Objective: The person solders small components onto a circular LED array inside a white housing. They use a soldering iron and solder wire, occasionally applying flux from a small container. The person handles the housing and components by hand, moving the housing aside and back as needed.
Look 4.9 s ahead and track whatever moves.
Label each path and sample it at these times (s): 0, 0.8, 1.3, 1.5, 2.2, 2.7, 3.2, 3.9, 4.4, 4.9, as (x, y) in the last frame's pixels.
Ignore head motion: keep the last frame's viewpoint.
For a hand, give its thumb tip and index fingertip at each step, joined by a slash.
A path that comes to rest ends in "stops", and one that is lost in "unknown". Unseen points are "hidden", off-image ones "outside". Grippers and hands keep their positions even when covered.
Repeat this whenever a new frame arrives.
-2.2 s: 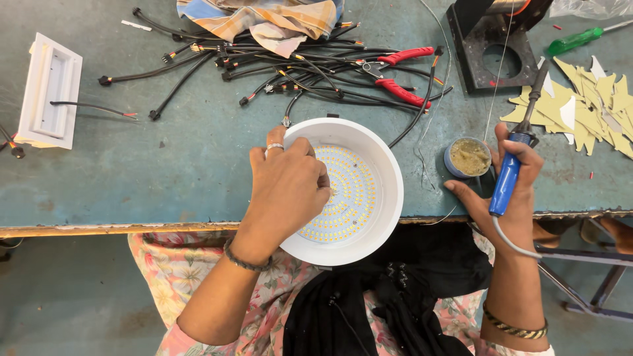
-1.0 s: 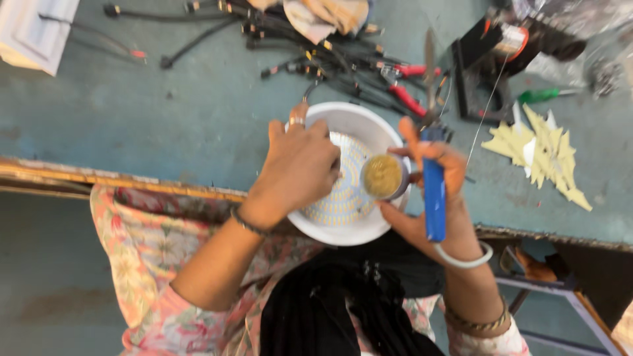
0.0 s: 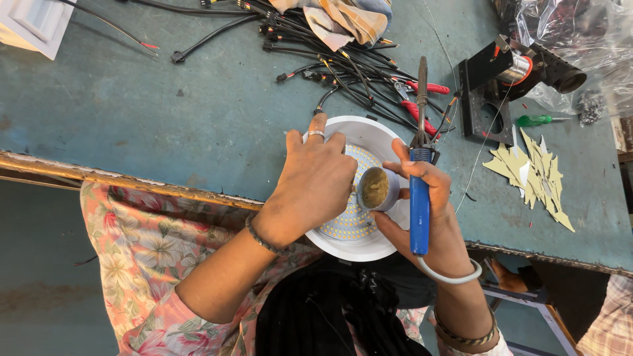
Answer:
blue soldering iron: (420, 160) (418, 165) (421, 162) (421, 160) (429, 159) (539, 181) (540, 203) (546, 226) (525, 279) (510, 271)
small blue flux container: (377, 189) (375, 194) (376, 190) (377, 189) (382, 185) (467, 182) (484, 192) stops
round white housing with LED array: (351, 188) (350, 189) (350, 190) (350, 190) (351, 189) (348, 191) (342, 191) (333, 197) (324, 200) (325, 202)
left hand: (337, 184)/(337, 179) (337, 184)/(334, 177) (336, 183)/(334, 178) (336, 184)/(335, 179) (337, 182)/(337, 177) (338, 185)/(333, 181) (333, 186)/(329, 187) (331, 195)/(328, 189) (325, 198)/(323, 189) (325, 199)/(322, 191)
right hand: (370, 216)/(408, 168) (369, 221)/(406, 175) (370, 217)/(409, 169) (371, 216)/(410, 168) (373, 210)/(420, 167) (442, 207)/(523, 190) (464, 207)/(528, 205) (502, 226)/(542, 229) (537, 274)/(526, 271) (521, 262)/(513, 260)

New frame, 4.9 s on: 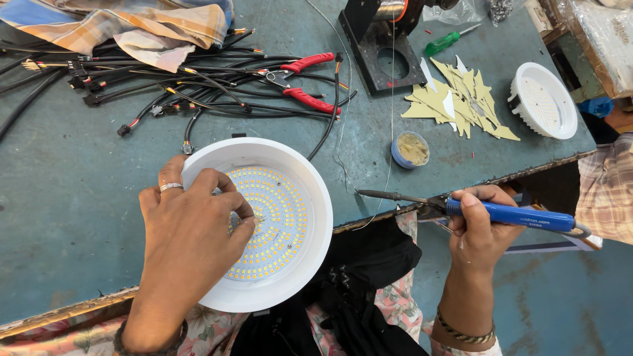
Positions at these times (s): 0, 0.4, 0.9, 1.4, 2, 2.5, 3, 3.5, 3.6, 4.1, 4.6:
blue soldering iron: (465, 209) (462, 209) (481, 200) (420, 200) (381, 184) (380, 181) (379, 182) (386, 177) (385, 179) (409, 158) (331, 180)
round white housing with LED array: (249, 224) (255, 220) (261, 214) (268, 209) (271, 205) (272, 205) (272, 205) (271, 205) (271, 205) (268, 205) (252, 214)
right hand: (471, 196)/(464, 196) (468, 197)/(462, 197) (504, 196)/(503, 194) (437, 184)/(438, 184) (366, 175)/(366, 177) (364, 170)/(364, 171) (361, 172)/(361, 171) (371, 165)/(370, 169) (372, 169)/(371, 169) (423, 169)/(417, 143) (322, 207)/(327, 185)

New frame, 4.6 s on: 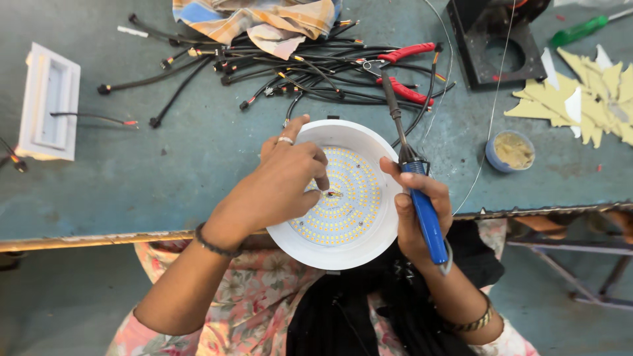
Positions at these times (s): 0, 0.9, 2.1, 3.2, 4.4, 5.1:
blue soldering iron: (414, 173) (396, 169) (399, 170) (589, 140) (405, 151) (399, 154)
small blue flux container: (510, 151) (510, 151) (510, 151) (505, 148) (368, 193) (362, 193)
left hand: (310, 197)/(320, 191) (302, 207)/(312, 205) (320, 201)/(315, 195) (325, 196)/(322, 194) (341, 192)/(339, 181) (342, 192)/(335, 179)
right hand: (400, 199)/(409, 178) (378, 192)/(386, 174) (381, 195)/(389, 174) (482, 165)/(571, 140) (371, 225)/(387, 163) (365, 220)/(377, 167)

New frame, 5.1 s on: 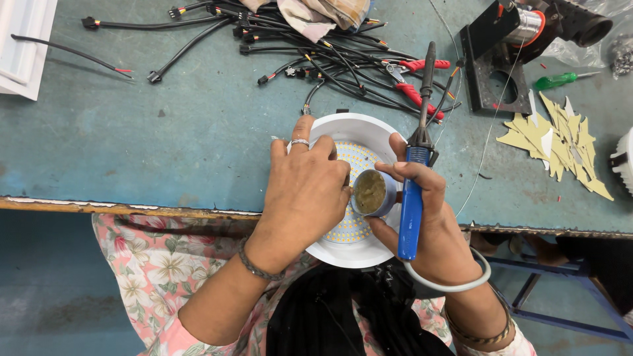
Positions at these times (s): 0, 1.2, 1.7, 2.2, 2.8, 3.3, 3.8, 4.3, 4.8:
blue soldering iron: (416, 160) (411, 159) (410, 157) (422, 154) (414, 160) (419, 160) (454, 136) (410, 149) (463, 161)
small blue flux container: (373, 193) (374, 191) (371, 191) (373, 192) (374, 198) (382, 199) (393, 172) (381, 188) (410, 195)
right hand: (368, 220)/(399, 169) (371, 220)/(398, 167) (366, 222)/(395, 167) (368, 224)/(408, 166) (374, 225)/(397, 176) (385, 230)/(407, 177) (383, 201)/(441, 147) (394, 217)/(401, 167) (417, 228)/(456, 177)

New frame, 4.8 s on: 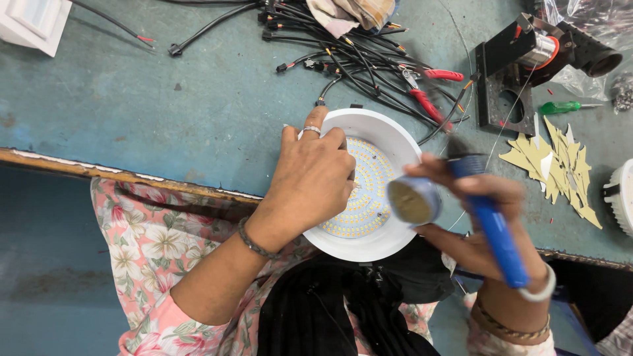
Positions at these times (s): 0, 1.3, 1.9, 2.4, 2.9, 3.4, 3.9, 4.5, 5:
blue soldering iron: (469, 173) (543, 247) (544, 238) (526, 267) (508, 282) (508, 280) (535, 268) (490, 256) (469, 241)
small blue flux container: (413, 200) (510, 204) (506, 204) (514, 204) stops
round white housing with LED array: (353, 185) (338, 190) (337, 190) (323, 195) (325, 196) (326, 196) (329, 196) (347, 188) (349, 188)
left hand: (347, 184)/(339, 176) (328, 187)/(327, 184) (329, 189)/(326, 186) (326, 193)/(318, 188) (327, 194)/(319, 189) (327, 191)/(320, 187) (332, 190)/(327, 182) (342, 184)/(334, 176) (340, 184)/(333, 174)
right hand: (414, 233)/(461, 187) (487, 217)/(558, 224) (487, 211)/(557, 218) (529, 284)/(534, 265) (520, 282)/(516, 275) (520, 279)/(516, 274) (562, 270)/(546, 265) (500, 251)/(497, 243) (452, 234)/(458, 227)

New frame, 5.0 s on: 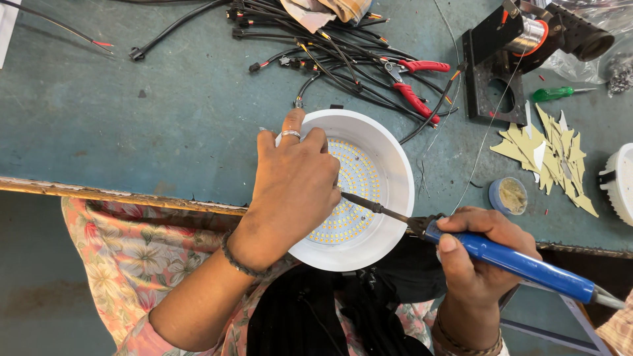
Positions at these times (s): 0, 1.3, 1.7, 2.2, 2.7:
blue soldering iron: (463, 240) (458, 239) (474, 244) (457, 241) (480, 243)
right hand: (445, 234)/(451, 226) (435, 231)/(444, 221) (448, 235)/(458, 224) (431, 232)/(441, 223) (460, 233)/(469, 224)

